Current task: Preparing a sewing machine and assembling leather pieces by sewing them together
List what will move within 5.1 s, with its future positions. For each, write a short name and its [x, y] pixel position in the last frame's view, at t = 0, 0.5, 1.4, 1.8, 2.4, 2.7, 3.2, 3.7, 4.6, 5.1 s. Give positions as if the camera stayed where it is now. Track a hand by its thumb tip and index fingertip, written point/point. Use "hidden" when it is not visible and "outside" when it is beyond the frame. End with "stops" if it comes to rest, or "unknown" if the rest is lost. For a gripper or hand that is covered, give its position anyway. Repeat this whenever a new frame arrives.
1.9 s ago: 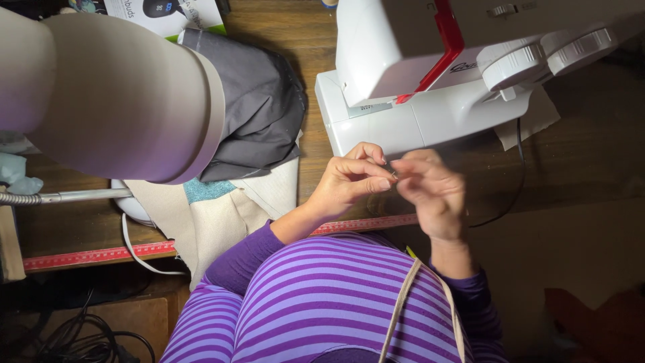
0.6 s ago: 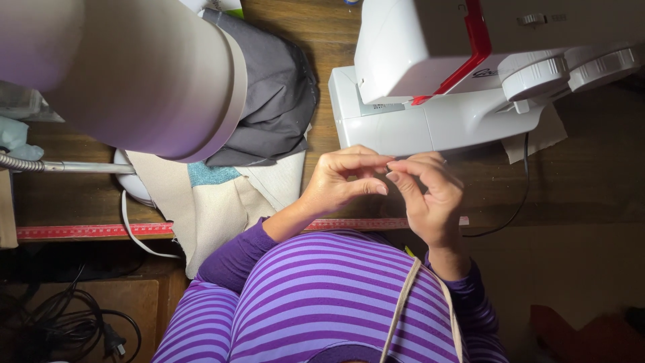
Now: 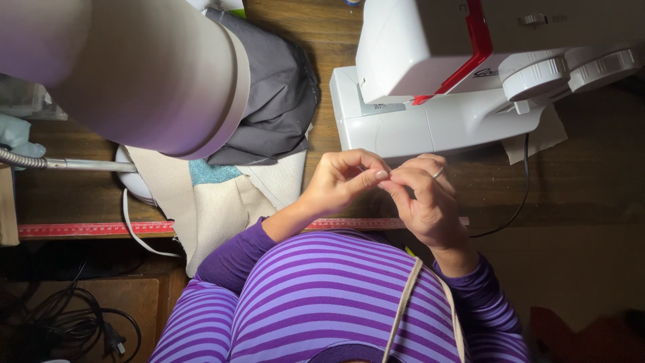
left hand: [387, 173]/[387, 172] [370, 147]/[368, 149] [356, 94]/[361, 70] [354, 93]/[360, 86] [368, 95]/[379, 89] [370, 96]/[380, 92] [370, 95]/[380, 91] [370, 95]/[379, 90] [368, 97]/[379, 90] [368, 90]/[373, 95]
right hand: [379, 179]/[392, 174] [373, 159]/[376, 148] [383, 103]/[383, 110] [393, 103]/[398, 127] [390, 106]/[388, 111] [390, 105]/[388, 113] [389, 105]/[390, 117] stops

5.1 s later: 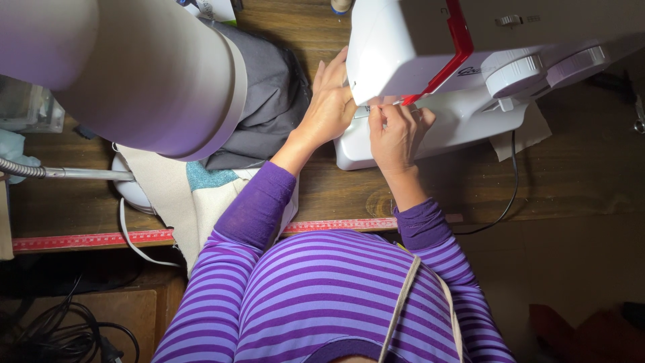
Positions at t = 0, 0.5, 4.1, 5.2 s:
cream and teal patchwork leather piece: [210, 199] [210, 199] [210, 199] [244, 201]
left hand: [360, 93]/[365, 98] [366, 92]/[369, 69] [341, 95]/[338, 98] [226, 113]/[193, 99]
right hand: [379, 106]/[382, 121] [380, 103]/[383, 120] outside [283, 216]/[288, 213]

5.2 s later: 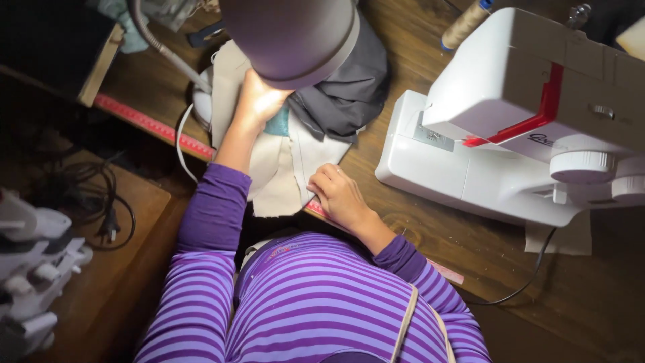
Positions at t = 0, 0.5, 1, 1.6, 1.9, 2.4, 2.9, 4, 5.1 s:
dark gray fabric piece: [348, 91] [294, 112] [289, 118] [269, 146] [266, 157] [204, 222] [204, 222] hidden [339, 154]
cream and teal patchwork leather piece: [282, 156] [283, 174] [273, 179] [273, 179] [314, 119] [317, 131] [361, 161] [336, 255] [409, 162]
left hand: [309, 76]/[290, 52] [231, 91]/[232, 81] [226, 129]/[217, 114] [246, 147]/[228, 104] [255, 176]/[243, 176] [191, 150]/[189, 148] [325, 94]/[323, 91] unknown
right hand: [307, 186]/[312, 186] [326, 153]/[353, 140] [353, 118]/[355, 111] [321, 175]/[322, 160] [312, 124]/[318, 117] [392, 188]/[400, 214] [438, 239]/[439, 231] [502, 257]/[508, 271] [407, 214]/[409, 217]

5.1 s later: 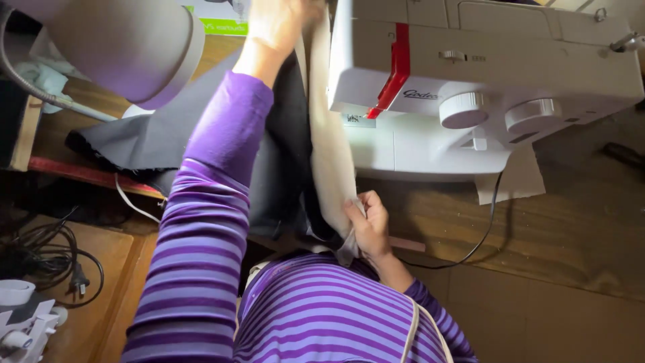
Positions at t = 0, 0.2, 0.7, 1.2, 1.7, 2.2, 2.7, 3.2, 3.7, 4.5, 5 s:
dark gray fabric piece: [257, 156] [257, 156] [173, 201] [265, 201] [291, 191] [278, 172] [270, 167] [260, 168] [242, 169] [247, 189] [253, 190]
cream and teal patchwork leather piece: [331, 151] [330, 151] [268, 136] [232, 89] stops
right hand: [351, 200]/[355, 203] [352, 213]/[355, 209] [341, 215]/[352, 189] [319, 206]/[329, 217] [376, 183]/[374, 181] [376, 173]/[374, 171] [338, 214]/[353, 179] [340, 206]/[353, 180] [320, 213]/[341, 178] [297, 214]/[302, 206] [336, 203]/[335, 204]

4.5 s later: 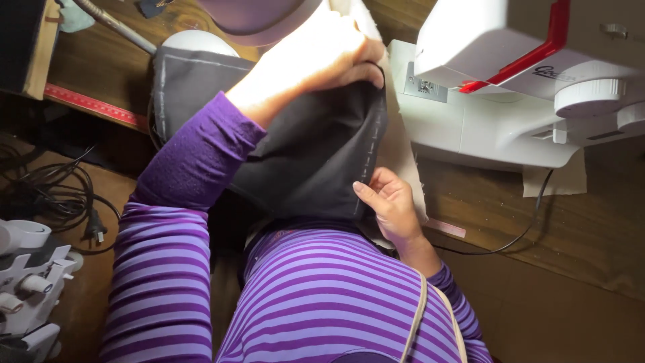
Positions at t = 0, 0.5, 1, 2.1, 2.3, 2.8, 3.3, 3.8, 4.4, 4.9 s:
dark gray fabric piece: [297, 151] [302, 152] [310, 155] [318, 152] [318, 151] [316, 150] [315, 151] [312, 154] [312, 154] [300, 156]
cream and teal patchwork leather piece: [393, 136] [393, 136] [393, 136] [347, 34] [347, 33] [342, 32] [339, 34] [329, 39] [327, 40] [348, 76]
left hand: [385, 82]/[357, 68] [376, 93]/[361, 70] [386, 103]/[376, 84] [392, 109]/[389, 91] [392, 107]/[389, 92] [391, 105]/[395, 90] [390, 129]/[393, 104] [383, 126]/[383, 102] [380, 121]/[390, 106] [354, 129]/[358, 127]
right hand: [356, 185]/[362, 178] [400, 179]/[397, 180] [398, 184]/[402, 198] [407, 162]/[398, 166] [404, 158]/[397, 168] [396, 159]/[410, 155] [392, 158]/[403, 164] [391, 163]/[399, 159] [390, 163]/[397, 162] [396, 164]/[393, 171]

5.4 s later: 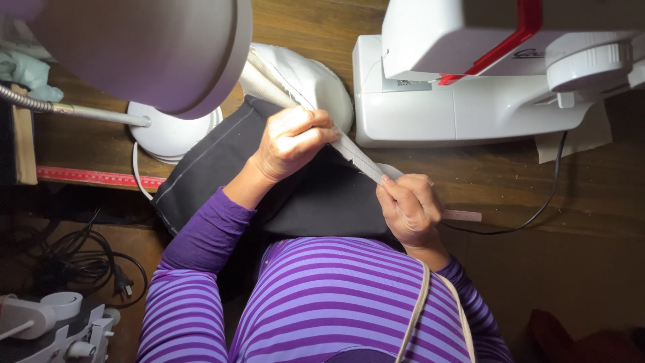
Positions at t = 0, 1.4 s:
dark gray fabric piece: [282, 187] [260, 175]
cream and teal patchwork leather piece: [312, 99] [418, 192]
left hand: [333, 137]/[336, 137] [214, 90]/[216, 92]
right hand: [382, 174]/[384, 181] [577, 278]/[569, 242]

